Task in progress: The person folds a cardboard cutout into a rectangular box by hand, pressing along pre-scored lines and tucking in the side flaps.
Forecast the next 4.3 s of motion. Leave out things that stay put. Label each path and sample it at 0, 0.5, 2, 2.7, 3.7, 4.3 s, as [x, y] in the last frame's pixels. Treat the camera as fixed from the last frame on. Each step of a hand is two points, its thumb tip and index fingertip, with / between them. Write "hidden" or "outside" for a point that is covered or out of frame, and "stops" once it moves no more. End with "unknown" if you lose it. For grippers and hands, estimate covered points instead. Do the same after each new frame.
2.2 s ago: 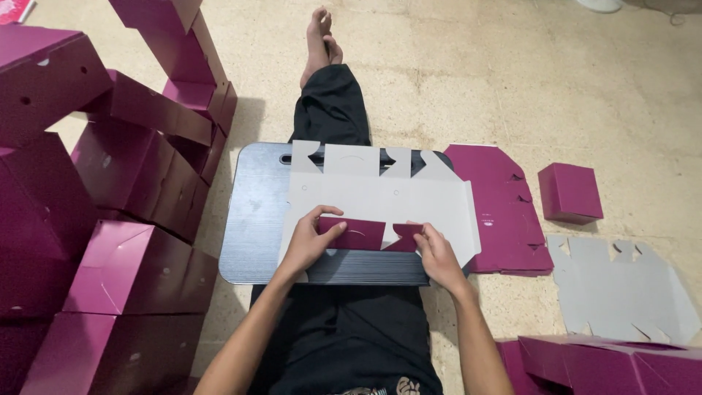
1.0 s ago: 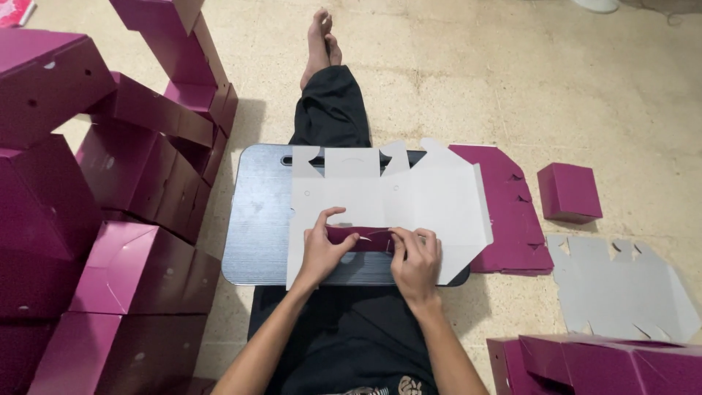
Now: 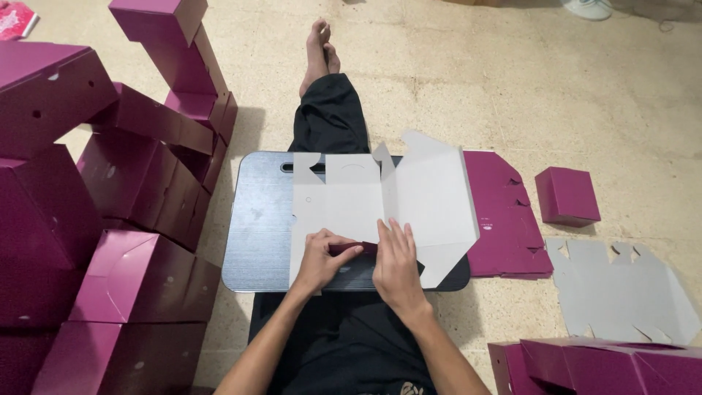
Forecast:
magenta cardboard box with grey interior: [382, 211] [380, 211] [379, 204] [383, 203] [380, 201] [349, 206]
left hand: [361, 250]/[359, 245] [362, 256]/[352, 235] [337, 243]/[338, 239] [356, 246]/[358, 243] [350, 256]/[359, 243] [359, 270]/[362, 251]
right hand: [385, 246]/[375, 223] [376, 256]/[364, 240] [382, 245]/[363, 242] [380, 246]/[361, 242] [372, 264]/[364, 237] [374, 246]/[365, 235]

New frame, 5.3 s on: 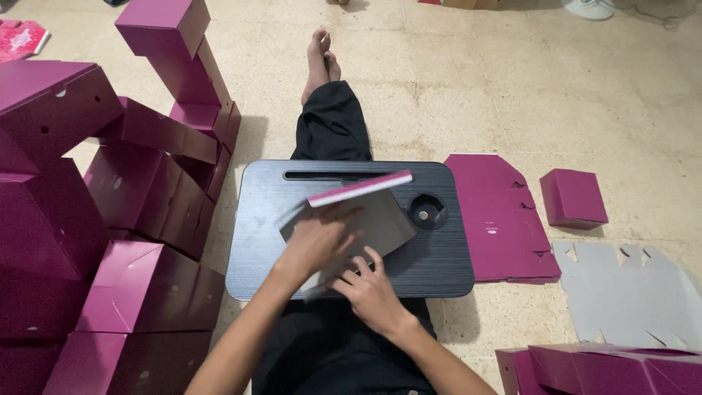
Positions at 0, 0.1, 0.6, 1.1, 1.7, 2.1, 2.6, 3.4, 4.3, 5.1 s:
magenta cardboard box with grey interior: [356, 224] [353, 213] [359, 205] [342, 200] [336, 194] [336, 187] [336, 189] [337, 188] [347, 187] [333, 200]
left hand: [358, 234]/[359, 213] [346, 228]/[347, 209] [350, 243]/[356, 223] [330, 236]/[337, 223] [335, 273]/[347, 241] [330, 266]/[348, 236] [348, 231]/[355, 225] [356, 227]/[353, 228] [360, 256]/[379, 239] [333, 249]/[337, 236]
right hand: [351, 289]/[332, 283] [363, 283]/[344, 286] [395, 253]/[385, 246] [407, 228]/[395, 192] [373, 276]/[365, 227] [372, 240]/[375, 237] [412, 230]/[373, 233] [386, 214]/[383, 208] [371, 229]/[374, 232] [367, 229]/[367, 230]

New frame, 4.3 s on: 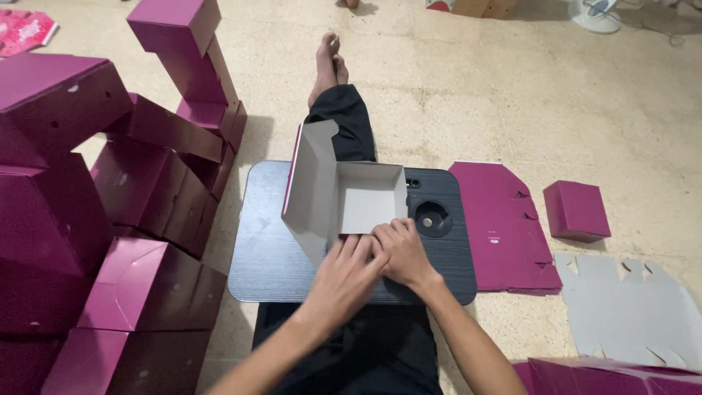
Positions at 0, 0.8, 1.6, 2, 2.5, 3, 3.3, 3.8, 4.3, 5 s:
magenta cardboard box with grey interior: [351, 197] [336, 209] [346, 203] [354, 213] [357, 222] [362, 230] [365, 218] [356, 213] stops
left hand: [362, 268]/[381, 252] [334, 259]/[338, 247] [340, 247]/[339, 238] [316, 226]/[318, 212] [315, 214]/[319, 207] [315, 214]/[321, 206] [298, 206]/[280, 216] [319, 215]/[314, 215] [318, 223]/[313, 221] [319, 231]/[310, 217]
right hand: [373, 240]/[376, 243] [369, 241]/[369, 241] [349, 255]/[343, 231] [382, 225]/[386, 212] [403, 222]/[411, 206] [421, 202]/[422, 196] [434, 192]/[434, 183] [394, 219]/[415, 187] [393, 208]/[403, 186] [410, 225]/[395, 202]

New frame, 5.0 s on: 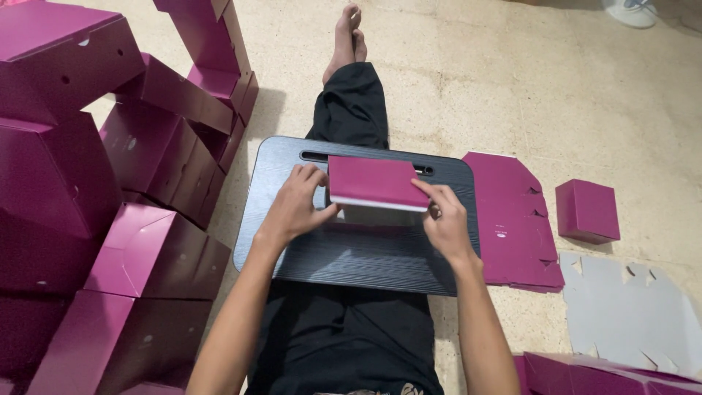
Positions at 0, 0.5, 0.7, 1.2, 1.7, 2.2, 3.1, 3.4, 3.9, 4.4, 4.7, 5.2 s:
left hand: [334, 205]/[327, 191] [322, 222]/[340, 187] [342, 226]/[350, 184] [341, 221]/[355, 205] [338, 224]/[354, 212] [336, 183]/[332, 160] [349, 237]/[347, 169] [354, 227]/[348, 172] [354, 198]/[349, 156] [357, 197]/[349, 154] [351, 221]/[339, 160] [331, 221]/[322, 147]
right hand: [428, 206]/[414, 182] [409, 230]/[408, 204] [412, 218]/[413, 205] [415, 227]/[415, 218] [409, 234]/[410, 226] [424, 189]/[423, 170] [420, 190]/[423, 169] [421, 190]/[422, 167] [409, 217]/[427, 164] [421, 205]/[421, 165] [440, 187]/[414, 162] [429, 190]/[424, 158]

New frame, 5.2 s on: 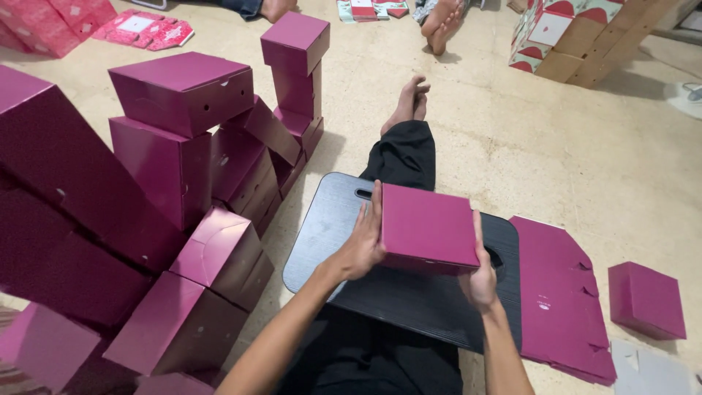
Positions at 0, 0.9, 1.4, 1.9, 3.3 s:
magenta cardboard box with grey interior: [428, 229] [415, 209] [326, 161] [279, 159] [268, 217]
left hand: [391, 248]/[388, 185] [394, 225]/[362, 172] [349, 177]/[339, 113] [310, 158]/[293, 121] [289, 196]/[285, 192]
right hand: [479, 241]/[477, 210] [436, 231]/[468, 202] [378, 208]/[393, 161] [389, 242]/[383, 228] [393, 239]/[384, 235]

